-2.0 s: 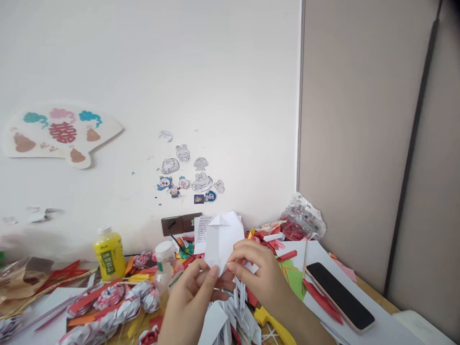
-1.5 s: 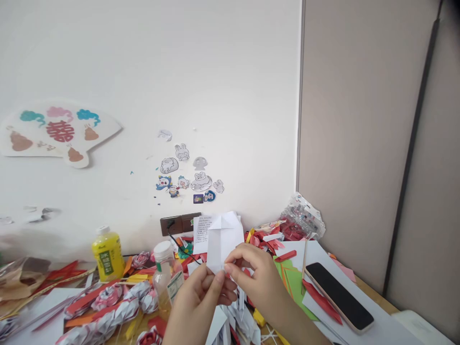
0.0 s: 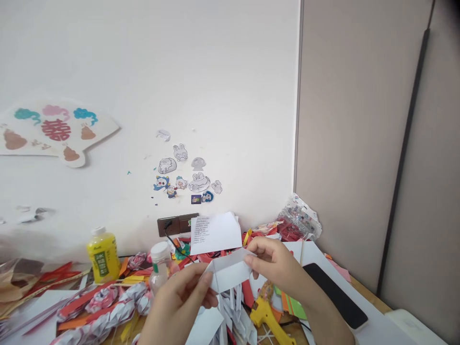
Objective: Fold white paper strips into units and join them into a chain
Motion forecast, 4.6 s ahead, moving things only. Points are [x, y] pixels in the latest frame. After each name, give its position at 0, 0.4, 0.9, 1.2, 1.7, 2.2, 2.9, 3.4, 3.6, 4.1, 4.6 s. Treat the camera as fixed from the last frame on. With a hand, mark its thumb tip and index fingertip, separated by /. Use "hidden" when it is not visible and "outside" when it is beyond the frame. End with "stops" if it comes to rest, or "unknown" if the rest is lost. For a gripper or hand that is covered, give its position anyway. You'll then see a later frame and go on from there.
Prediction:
white folded paper strip: [229, 271] [227, 271] [228, 280] [227, 279] [228, 279] [225, 279] [222, 282] [222, 277] [223, 280] [224, 285] [225, 289]
left hand: [219, 273]/[221, 275] [210, 271]/[213, 256] [210, 272]/[216, 255] [208, 275]/[214, 264] [219, 273]/[224, 281] [217, 271]/[218, 284] [220, 274]/[220, 278] [220, 279]/[220, 270] [219, 274]/[220, 278] [221, 276]/[221, 289] [221, 280]/[222, 296]
right hand: [245, 257]/[245, 261] [243, 255]/[235, 249] [245, 260]/[237, 255] [243, 258]/[235, 256] [245, 263]/[228, 267] [231, 268]/[228, 274] [229, 272]/[223, 275] [230, 267]/[226, 273] [229, 270]/[226, 277] [229, 273]/[226, 282] [230, 277]/[227, 285]

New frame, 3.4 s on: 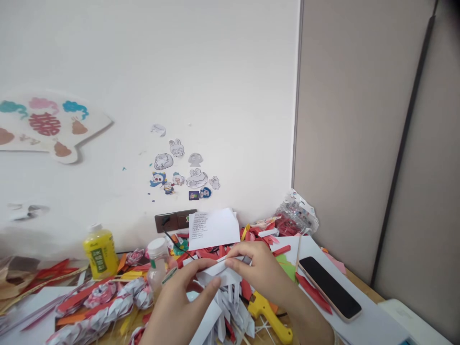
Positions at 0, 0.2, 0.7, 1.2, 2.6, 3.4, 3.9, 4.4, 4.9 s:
white folded paper strip: [219, 272] [220, 274] [221, 280] [222, 283] [229, 291] [216, 256] [219, 262] [222, 273] [224, 269]
left hand: [218, 274]/[218, 265] [216, 270]/[218, 273] [219, 271]/[218, 284] [219, 275]/[220, 291] [230, 276]/[227, 285] [206, 256]/[202, 257] [208, 261]/[208, 251] [211, 268]/[215, 264] [219, 271]/[221, 270]
right hand: [228, 262]/[224, 268] [227, 265]/[223, 272] [227, 268]/[224, 277] [227, 272]/[225, 280] [230, 262]/[222, 257] [235, 250]/[224, 247] [234, 255]/[225, 246] [238, 263]/[225, 264] [233, 277]/[220, 263]

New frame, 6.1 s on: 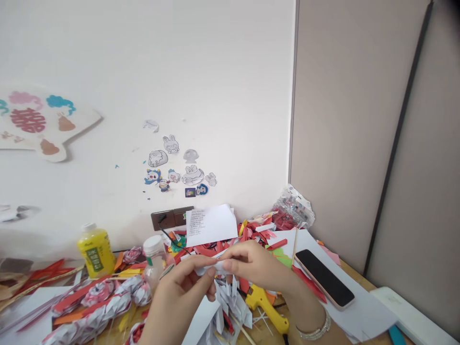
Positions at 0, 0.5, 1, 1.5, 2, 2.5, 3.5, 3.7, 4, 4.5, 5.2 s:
white folded paper strip: [217, 265] [216, 270] [217, 270] [222, 269] [226, 269] [223, 275] [222, 271] [218, 268] [215, 267] [211, 267] [200, 270]
left hand: [218, 267]/[219, 262] [216, 262]/[217, 263] [216, 263]/[218, 279] [216, 265]/[216, 283] [221, 271]/[223, 281] [221, 271]/[224, 280] [219, 268]/[219, 283] [222, 271]/[220, 271] [217, 267]/[217, 264] [213, 265]/[210, 255] [193, 258]/[192, 278]
right hand: [223, 264]/[219, 277] [221, 267]/[224, 282] [222, 265]/[225, 278] [234, 258]/[226, 258] [234, 256]/[221, 260] [227, 265]/[214, 265] [227, 260]/[224, 271] [230, 255]/[226, 261] [226, 263]/[220, 262] [223, 270]/[218, 261] [204, 281]/[212, 292]

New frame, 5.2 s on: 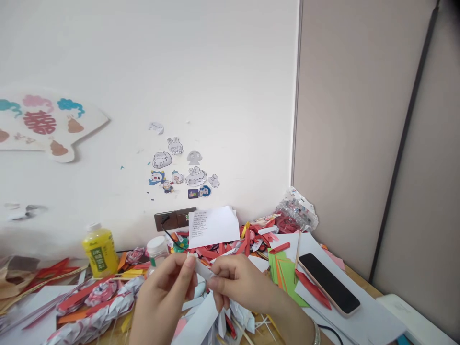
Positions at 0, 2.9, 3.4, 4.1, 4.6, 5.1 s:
white folded paper strip: [201, 322] [201, 322] [205, 327] outside outside outside
left hand: [197, 259]/[196, 280] [213, 330]/[201, 307] outside/[205, 326] [213, 338]/outside outside outside

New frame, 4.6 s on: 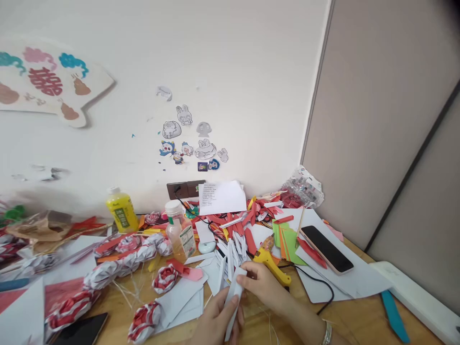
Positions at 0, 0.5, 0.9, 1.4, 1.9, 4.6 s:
white folded paper strip: [234, 300] [237, 293] [237, 289] [237, 293] [235, 288] [228, 295]
left hand: [240, 291]/[241, 311] [240, 292]/[242, 313] [241, 290]/[245, 310] [240, 290]/[242, 312] [236, 288]/[237, 309] [235, 300]/[238, 310]
right hand: [236, 277]/[238, 281] [237, 282]/[244, 286] [236, 279]/[244, 288] [236, 278]/[249, 287] [304, 229]/[312, 225] [227, 276]/[232, 290]

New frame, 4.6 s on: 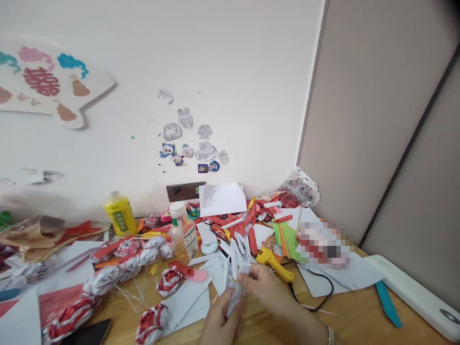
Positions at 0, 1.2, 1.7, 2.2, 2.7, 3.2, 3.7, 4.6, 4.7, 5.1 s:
white folded paper strip: [236, 294] [237, 302] [244, 286] [242, 280] [242, 279] [244, 287] [246, 294] [241, 298] stops
left hand: [243, 299]/[246, 308] [247, 295]/[242, 321] [250, 301]/[241, 316] [243, 292]/[236, 309] [235, 287]/[234, 294] [235, 292]/[231, 310] [239, 299]/[234, 313] [237, 290]/[238, 307] [237, 290]/[235, 312] [237, 290]/[231, 312]
right hand: [235, 275]/[240, 288] [241, 274]/[250, 292] [254, 259]/[259, 277] [253, 258]/[258, 274] [241, 278]/[243, 288] [247, 288]/[242, 279] [245, 302]/[245, 293] [243, 298]/[246, 306] [243, 297]/[245, 306] [242, 304]/[247, 308]

